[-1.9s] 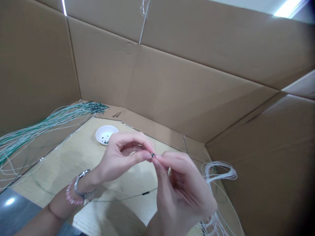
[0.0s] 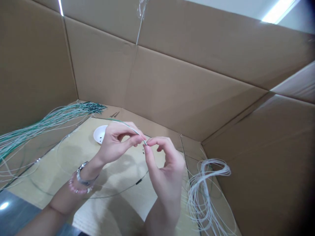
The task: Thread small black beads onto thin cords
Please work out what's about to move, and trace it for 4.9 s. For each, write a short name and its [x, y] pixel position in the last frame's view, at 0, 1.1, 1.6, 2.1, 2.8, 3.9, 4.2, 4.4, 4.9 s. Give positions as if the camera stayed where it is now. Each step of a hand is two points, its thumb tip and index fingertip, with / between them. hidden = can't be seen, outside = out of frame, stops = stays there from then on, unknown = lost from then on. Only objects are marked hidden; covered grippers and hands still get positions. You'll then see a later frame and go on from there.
thin green and white cord pair with black sleeve: [139, 182] [145, 180] [156, 183] [159, 184] [154, 180] [152, 183] stops
small dark bead: hidden [151, 176] [160, 180] [164, 181] [159, 179] [157, 183] stops
small dark bead: hidden hidden hidden [148, 136] hidden [153, 154] stops
left hand: [147, 138]/[147, 143] [158, 146]/[157, 148] unknown
right hand: [148, 146]/[147, 148] [161, 137]/[159, 139] [171, 139]/[170, 146] [170, 138]/[167, 139] [163, 154]/[165, 154] [156, 157]/[156, 164] stops

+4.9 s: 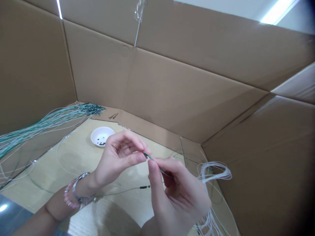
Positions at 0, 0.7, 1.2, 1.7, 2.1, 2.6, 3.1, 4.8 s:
thin green and white cord pair with black sleeve: [143, 187] [142, 187] [140, 193] [140, 193] [140, 193] [141, 194] [139, 193] [157, 195]
small dark bead: [149, 187] [147, 186] [145, 192] [146, 193] [146, 194] [146, 193] [145, 193] [162, 192]
small dark bead: [146, 155] [142, 149] [140, 148] [143, 150] [143, 150] [143, 150] [144, 152] [166, 190]
left hand: [148, 155]/[140, 150] [143, 147]/[128, 141] [142, 147]/[122, 141] [144, 149]/[123, 145] [143, 148]/[124, 145] [142, 150]/[128, 147] [141, 150]/[142, 150] unknown
right hand: [149, 162]/[149, 168] [158, 155]/[155, 153] [158, 156]/[156, 155] [156, 158]/[152, 162] [156, 157]/[150, 163] [152, 157]/[146, 154] [149, 154]/[143, 157] [178, 147]/[172, 149]

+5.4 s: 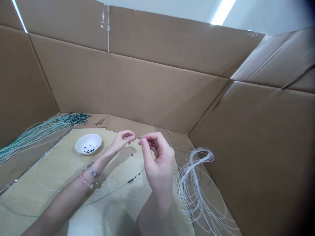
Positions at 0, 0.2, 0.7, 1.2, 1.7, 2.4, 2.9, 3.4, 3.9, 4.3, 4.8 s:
thin green and white cord pair with black sleeve: [130, 181] [127, 180] [116, 180] [114, 179] [107, 181] [106, 181] [109, 183] [111, 178] [106, 180] [101, 181] [104, 181]
small dark bead: [135, 177] [132, 177] [121, 179] [117, 179] [113, 178] [112, 179] [116, 180] [117, 175] [114, 177] [112, 178] [110, 180]
small dark bead: [139, 174] [136, 174] [131, 175] [125, 175] [118, 176] [117, 176] [120, 177] [120, 173] hidden hidden hidden
small dark bead: hidden [124, 137] [115, 145] [112, 147] hidden hidden hidden hidden hidden hidden hidden
small dark bead: hidden hidden hidden hidden hidden hidden hidden [105, 143] [101, 152] [103, 157] [106, 150]
right hand: [143, 138]/[142, 141] [137, 140]/[134, 142] [123, 150]/[119, 151] [121, 154]/[117, 153] [128, 145]/[125, 149] [128, 146]/[124, 149] [129, 147]/[126, 149] [120, 142]/[117, 146] [111, 155]/[106, 156] [114, 156]/[106, 165] [115, 156]/[109, 158]

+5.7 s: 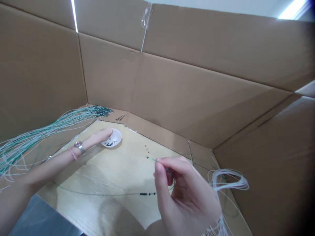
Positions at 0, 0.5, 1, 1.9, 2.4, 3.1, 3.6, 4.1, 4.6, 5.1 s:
thin green and white cord pair with black sleeve: [143, 194] [144, 198] [149, 205] [154, 197] [150, 195] [147, 196] [147, 196] [148, 198] stops
small dark bead: [150, 194] [150, 198] [156, 204] [160, 197] [156, 195] [153, 196] stops
small dark bead: [155, 193] [155, 197] [161, 203] [164, 196] [161, 195] [158, 195] stops
small dark bead: hidden hidden hidden hidden hidden hidden hidden hidden [127, 126] [127, 140]
left hand: [116, 137]/[114, 136] [114, 144]/[113, 142] unknown
right hand: [156, 167]/[156, 168] [156, 167]/[156, 167] [162, 163]/[159, 168] [166, 161]/[164, 160] [165, 164]/[165, 164] [169, 163]/[171, 163] [175, 157]/[172, 163] [173, 159]/[171, 164] [171, 161]/[171, 164] [173, 158]/[171, 165]

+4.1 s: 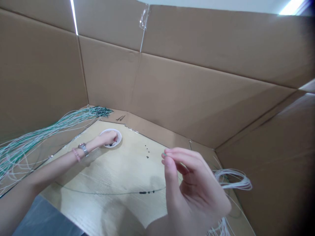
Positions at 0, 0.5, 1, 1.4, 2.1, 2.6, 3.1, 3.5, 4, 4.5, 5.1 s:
small dark bead: hidden [125, 125] [124, 137] [125, 149] [121, 152] [126, 156] [152, 160] [154, 162] [150, 163] [150, 164] [154, 163]
right hand: [168, 155]/[165, 160] [167, 158]/[166, 160] [169, 154]/[166, 160] [166, 160]/[166, 160] [164, 161]/[164, 163] [164, 162]/[161, 164] [156, 166]/[156, 167] [159, 163]/[156, 165] [156, 162]/[151, 169] [154, 165]/[150, 169] [157, 168]/[155, 169]

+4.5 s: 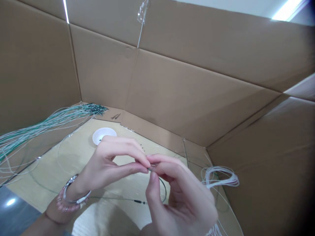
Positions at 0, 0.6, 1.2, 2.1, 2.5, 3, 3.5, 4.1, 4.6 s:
thin green and white cord pair with black sleeve: [138, 201] [140, 202] [140, 201] [137, 198] [137, 197] [138, 196] [137, 194] [135, 198] [136, 191]
small dark bead: [144, 203] [146, 203] [146, 201] [143, 198] [143, 198] [144, 196] [143, 194] [141, 198] [141, 188]
small dark bead: [149, 204] [151, 204] [150, 200] [147, 198] [147, 197] [149, 195] [147, 193] [145, 196] [145, 186]
small dark bead: [149, 169] [153, 169] [151, 169] [150, 166] [150, 166] [150, 166] [149, 164] [146, 162] hidden
left hand: [145, 166]/[154, 169] [152, 167]/[155, 166] [150, 169]/[154, 168] [148, 164]/[151, 165] [147, 165]/[153, 167] [147, 164]/[152, 167] [147, 162]/[149, 163] [145, 160]/[148, 156] [146, 152]/[152, 149]
right hand: [153, 171]/[149, 176] [155, 174]/[155, 177] [158, 167]/[151, 173] [153, 165]/[149, 172] [154, 166]/[151, 174] [153, 166]/[152, 174] [150, 165]/[149, 171] [148, 164]/[152, 161] [152, 157]/[150, 157]

